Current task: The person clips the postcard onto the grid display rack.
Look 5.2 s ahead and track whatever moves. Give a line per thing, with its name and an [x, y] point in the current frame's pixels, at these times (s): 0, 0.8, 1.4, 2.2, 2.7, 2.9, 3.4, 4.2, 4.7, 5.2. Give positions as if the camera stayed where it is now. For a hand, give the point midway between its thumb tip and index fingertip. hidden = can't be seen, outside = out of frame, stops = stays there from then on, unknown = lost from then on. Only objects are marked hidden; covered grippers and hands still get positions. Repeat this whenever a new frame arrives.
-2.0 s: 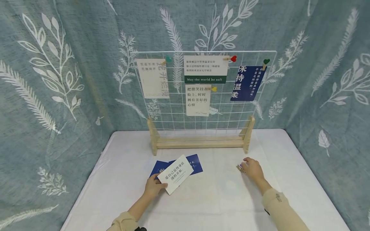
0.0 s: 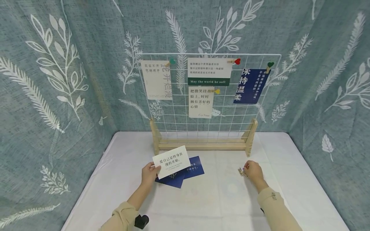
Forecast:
white postcard with two lines of text: [172, 162] [175, 159] [175, 157] [176, 149] [173, 145] [171, 142] [168, 138] [164, 130] [163, 125] [165, 121]
purple heart clothespin: [245, 168] [244, 165] [245, 166] [242, 158] [240, 157] [239, 157] [236, 158] [228, 158] [222, 154] [217, 143]
left hand: [153, 164] [156, 160] [157, 159] [157, 151] [153, 146] [152, 144] [150, 138] [145, 131] [144, 125] [146, 120]
right hand: [236, 167] [234, 161] [235, 158] [232, 156] [229, 156] [228, 156] [225, 156] [221, 157] [213, 152] [209, 142]

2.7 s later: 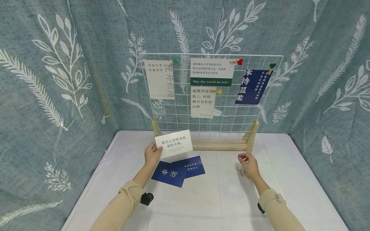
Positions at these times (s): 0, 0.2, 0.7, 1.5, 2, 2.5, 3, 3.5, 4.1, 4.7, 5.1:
white postcard with two lines of text: [174, 144] [173, 141] [170, 137] [166, 129] [165, 124] [167, 121] [168, 119] [170, 116] [170, 113] stops
purple heart clothespin: [241, 157] [240, 157] [236, 158] [229, 158] [223, 154] [218, 143] [212, 136] [204, 124] [195, 112] [187, 104] [185, 103]
left hand: [155, 145] [154, 142] [152, 137] [147, 130] [146, 124] [148, 120] [150, 118] [152, 116] [152, 113] stops
right hand: [230, 155] [229, 156] [226, 156] [222, 156] [214, 152] [210, 141] [204, 133] [196, 123] [189, 112] [180, 103] [177, 103]

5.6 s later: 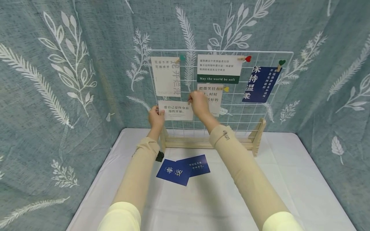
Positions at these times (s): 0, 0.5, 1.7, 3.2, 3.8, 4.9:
left hand: [156, 108] [156, 109] [155, 104] [158, 118] [161, 135] [157, 161]
right hand: [181, 100] [181, 100] [183, 103] [197, 118] [205, 129] [223, 152]

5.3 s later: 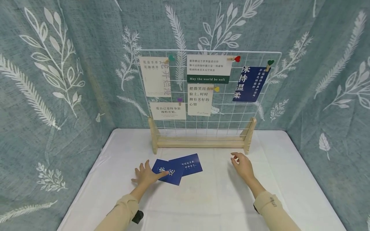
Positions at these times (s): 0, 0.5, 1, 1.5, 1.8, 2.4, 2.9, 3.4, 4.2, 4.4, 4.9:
blue postcard with two large characters: [166, 172] [166, 172] [166, 172] [166, 172] [164, 172] [160, 175] [160, 174] [166, 172] [170, 171] [173, 169] [175, 156]
left hand: [151, 165] [153, 167] [153, 167] [154, 171] [152, 171] [148, 173] [147, 173] [152, 166] [157, 163] [161, 161] [160, 148]
right hand: [223, 155] [231, 156] [237, 158] [239, 160] [239, 161] [237, 160] [238, 160] [238, 160] [237, 162] [237, 162] [236, 165]

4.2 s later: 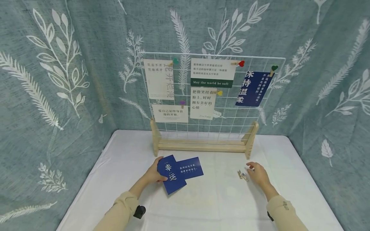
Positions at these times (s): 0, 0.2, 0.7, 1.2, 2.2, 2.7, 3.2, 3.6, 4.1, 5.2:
blue postcard with two large characters: [171, 175] [174, 173] [177, 159] [184, 147] [197, 140] [196, 142] [195, 146] [195, 151] [200, 151] [218, 143]
blue heart clothespin: [245, 176] [245, 176] [245, 176] [244, 176] [244, 176] [250, 172] [251, 173] [254, 168] [251, 165] [252, 150]
left hand: [158, 166] [162, 164] [162, 151] [174, 150] [184, 140] [183, 141] [182, 145] [182, 149] [187, 150] [202, 143]
right hand: [238, 166] [239, 167] [237, 169] [237, 173] [236, 175] [240, 173] [239, 170] [242, 164] [243, 163] [242, 149]

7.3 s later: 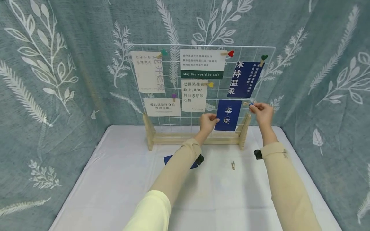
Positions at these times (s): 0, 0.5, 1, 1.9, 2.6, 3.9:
left hand: [211, 117] [212, 117] [210, 117] [208, 118] [206, 121] [189, 127]
right hand: [242, 106] [240, 105] [236, 107] [236, 106] [238, 107] [245, 114]

